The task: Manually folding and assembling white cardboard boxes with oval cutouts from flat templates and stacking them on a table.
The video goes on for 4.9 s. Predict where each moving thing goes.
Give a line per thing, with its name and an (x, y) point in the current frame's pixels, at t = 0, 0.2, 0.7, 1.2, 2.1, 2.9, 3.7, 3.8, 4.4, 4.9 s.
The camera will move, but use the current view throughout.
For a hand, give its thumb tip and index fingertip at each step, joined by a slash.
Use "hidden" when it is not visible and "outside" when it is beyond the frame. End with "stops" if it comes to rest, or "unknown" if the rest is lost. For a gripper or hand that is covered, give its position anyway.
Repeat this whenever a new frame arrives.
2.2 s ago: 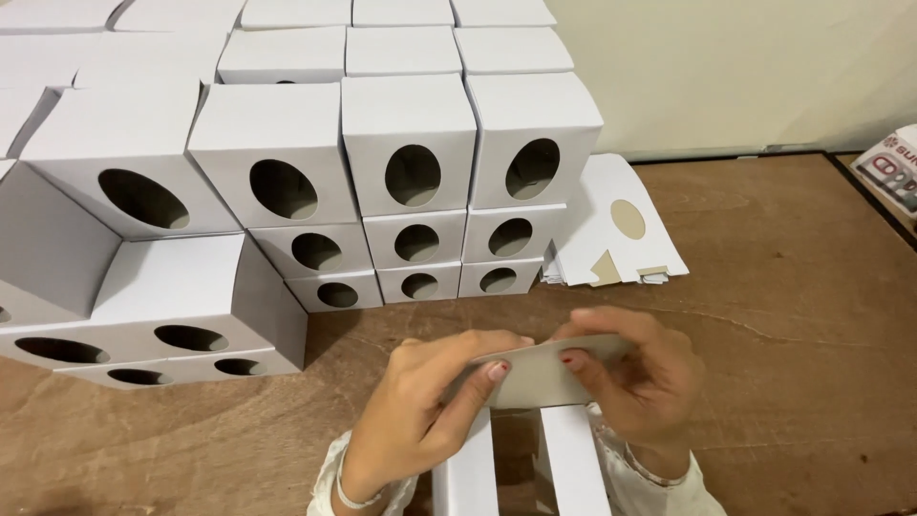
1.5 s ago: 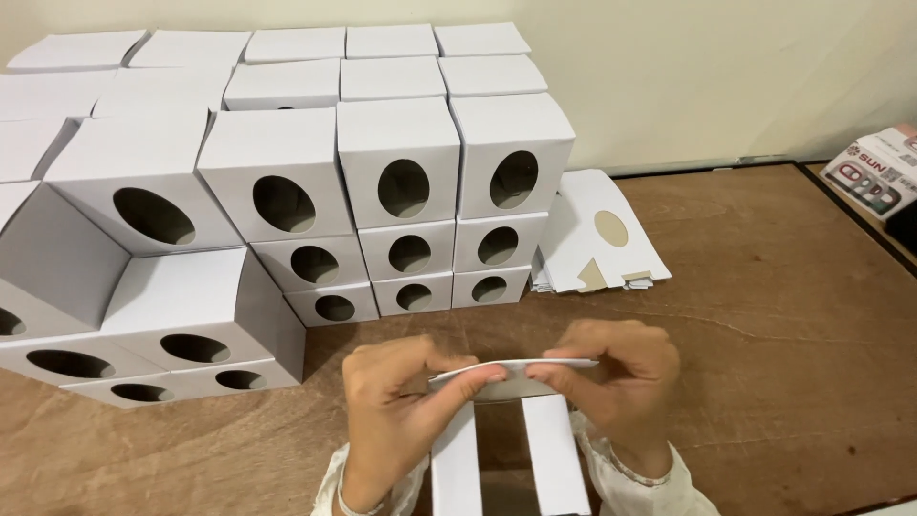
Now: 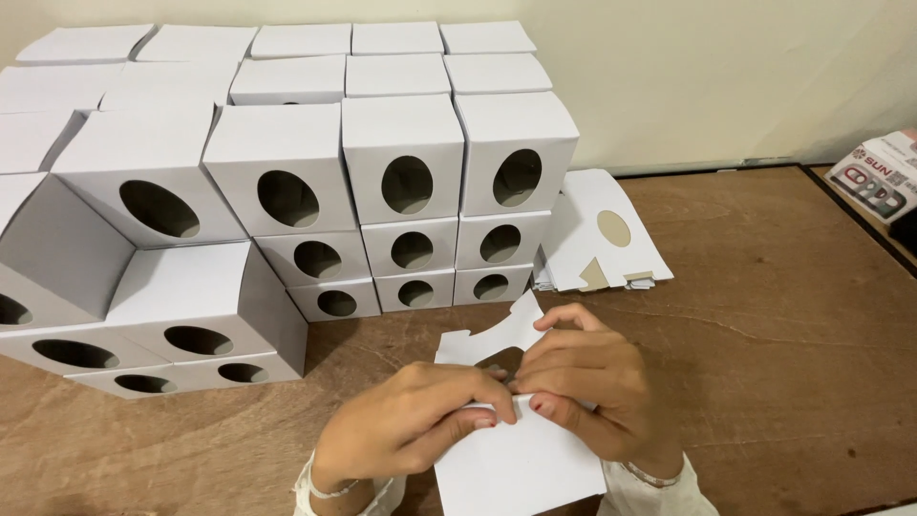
white cardboard box with oval cutout: (513, 423) (524, 425) (547, 300) (485, 348) (468, 329) (476, 353) (493, 350) (485, 343) (559, 281) (504, 326)
left hand: (487, 413)/(511, 416) (474, 441)/(499, 401) (472, 377)/(422, 289) (536, 446)/(480, 291) (569, 476)/(577, 344) (561, 478)/(570, 330) (593, 448)/(580, 384) (590, 414)/(581, 407) (522, 346)/(477, 285) (438, 350)/(436, 382)
right hand: (534, 399)/(517, 399) (555, 387)/(526, 395) (639, 295)/(628, 278) (548, 362)/(562, 285) (548, 335)/(567, 342) (560, 319)/(570, 318) (529, 345)/(585, 234) (523, 332)/(567, 229) (587, 344)/(633, 255) (518, 387)/(541, 278)

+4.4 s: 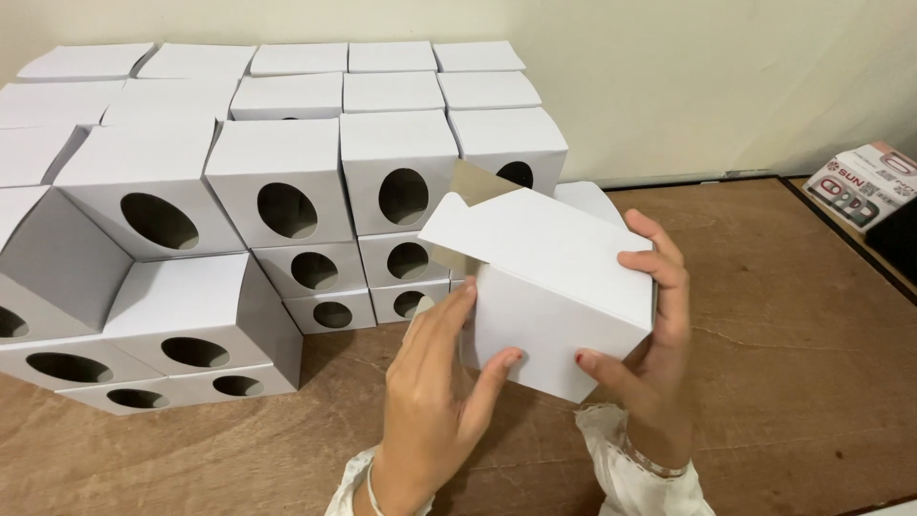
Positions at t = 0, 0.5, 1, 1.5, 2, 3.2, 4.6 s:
white cardboard box with oval cutout: (552, 287) (499, 332) (507, 371) (498, 309) (479, 331) (508, 289) (499, 319)
left hand: (516, 351)/(472, 292) (435, 356)/(432, 388) (461, 506)/(437, 425) (423, 371)/(421, 349) (453, 423)/(422, 403) (437, 326)/(411, 288) (441, 329)/(457, 339)
right hand: (580, 348)/(621, 262) (513, 391)/(534, 285) (604, 392)/(557, 241) (540, 398)/(577, 256) (518, 406)/(538, 257) (539, 365)/(592, 258) (520, 363)/(553, 263)

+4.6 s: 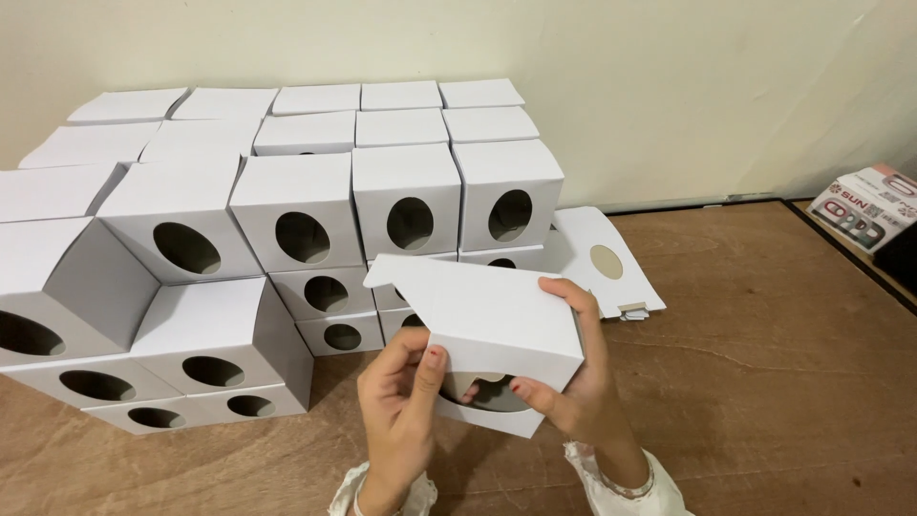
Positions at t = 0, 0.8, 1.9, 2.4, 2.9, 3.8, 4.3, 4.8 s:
white cardboard box with oval cutout: (494, 337) (502, 335) (515, 378) (534, 325) (532, 346) (496, 364) (479, 350) (539, 298)
left hand: (439, 347)/(455, 357) (432, 354)/(440, 376) (471, 469)/(444, 443) (436, 347)/(422, 298) (415, 361)/(438, 385) (405, 444)/(404, 453) (378, 432)/(390, 436) (443, 405)/(443, 414)
right hand: (515, 380)/(546, 285) (534, 375)/(566, 284) (585, 383)/(553, 265) (537, 410)/(634, 290) (529, 443)/(621, 335) (516, 449)/(552, 330) (572, 294)/(543, 256) (560, 357)/(628, 263)

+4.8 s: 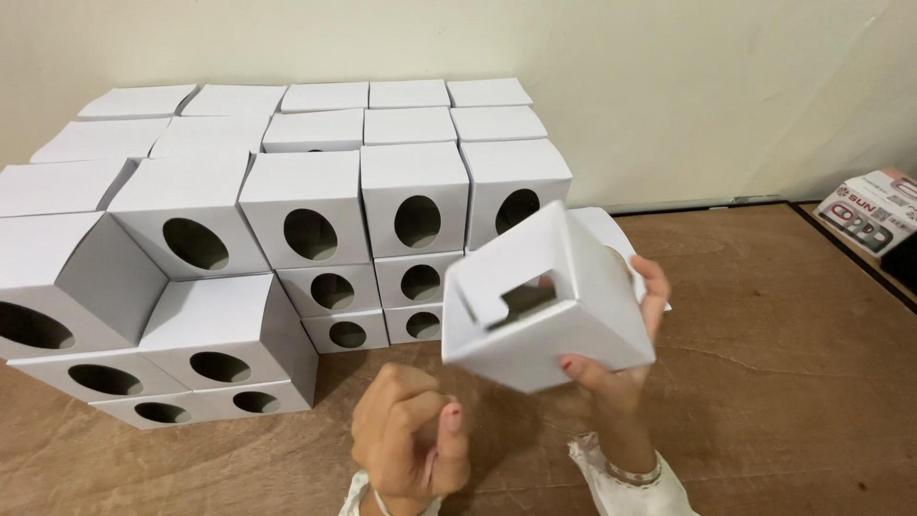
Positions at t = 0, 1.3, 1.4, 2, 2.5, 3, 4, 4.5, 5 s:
white cardboard box with oval cutout: (547, 298) (503, 330) (507, 335) (504, 345) (506, 327) (503, 321) (505, 322) (489, 312) (495, 321)
left hand: (452, 404)/(451, 413) (475, 350)/(447, 277) (485, 348)/(470, 302) (469, 329)/(485, 289) (477, 350)/(473, 317) (495, 336)/(492, 306) (507, 345)/(459, 290) (478, 331)/(442, 279) (452, 338)/(436, 276)
right hand: (568, 358)/(637, 264) (538, 340)/(527, 334) (541, 333)/(533, 335) (529, 335)/(520, 341) (546, 327)/(537, 300) (526, 335)/(525, 315) (549, 329)/(544, 326) (518, 342)/(518, 339) (556, 338)/(540, 329)

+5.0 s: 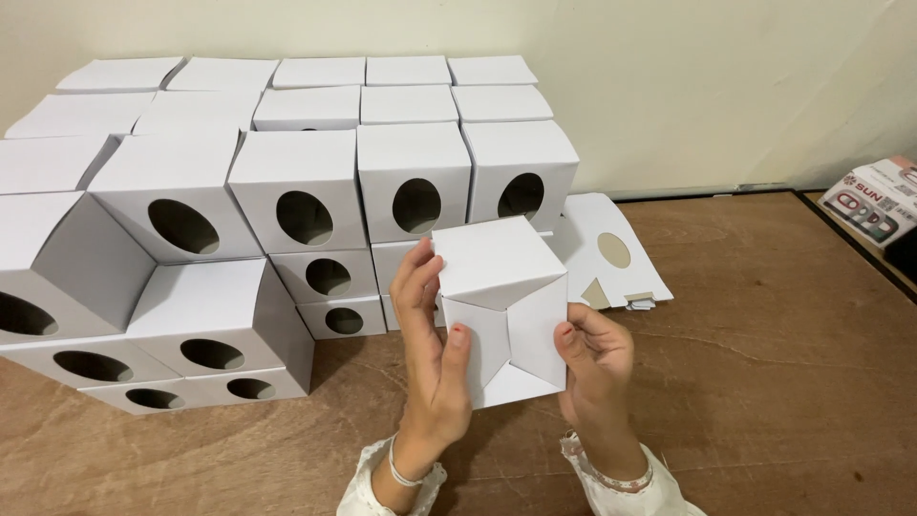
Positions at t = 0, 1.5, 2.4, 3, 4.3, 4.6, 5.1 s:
white cardboard box with oval cutout: (499, 308) (192, 256) (139, 268) (198, 250) (193, 251) (167, 267) (167, 267)
left hand: (455, 326)/(438, 261) (161, 336)/(95, 321) outside outside/(16, 321) outside (342, 373)/(177, 394) (596, 327)/(575, 299)
right hand: (562, 327)/(544, 317) (202, 320)/(195, 322) (239, 324)/(273, 251) (204, 315)/(249, 255) (180, 338)/(265, 267) (388, 337)/(435, 274) (608, 288)/(622, 265)

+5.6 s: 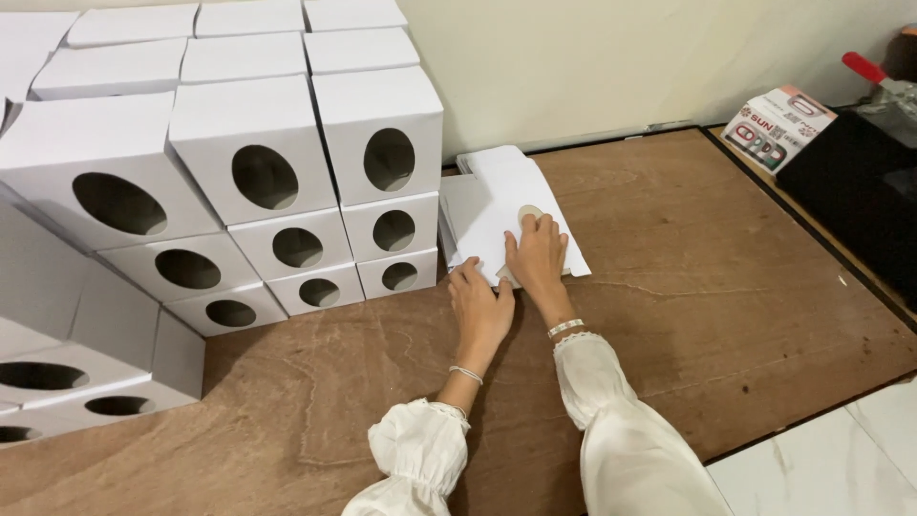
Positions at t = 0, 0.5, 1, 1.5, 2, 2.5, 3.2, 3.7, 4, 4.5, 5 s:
white cardboard box template: (519, 218) (550, 241) (421, 321) (378, 349) (354, 276) (394, 278) (381, 295) (352, 279) (330, 268) (336, 276) (362, 285)
left hand: (503, 281)/(476, 260) (527, 292)/(504, 256) outside/(363, 267) (340, 453)/(329, 253) (201, 309)/(215, 263) (228, 332)/(251, 367) (386, 392)/(320, 248) (390, 362)/(338, 247) (382, 326)/(301, 240) (369, 344)/(332, 244) (377, 349)/(390, 255)
right hand: (508, 236)/(524, 229) (564, 232)/(563, 267) (440, 372)/(432, 243) (411, 406)/(403, 291) (430, 256)/(440, 210) (533, 237)/(517, 262) (576, 247)/(585, 236) (415, 278)/(430, 271) (366, 322)/(360, 282) (360, 318)/(403, 359) (392, 274)/(438, 325)

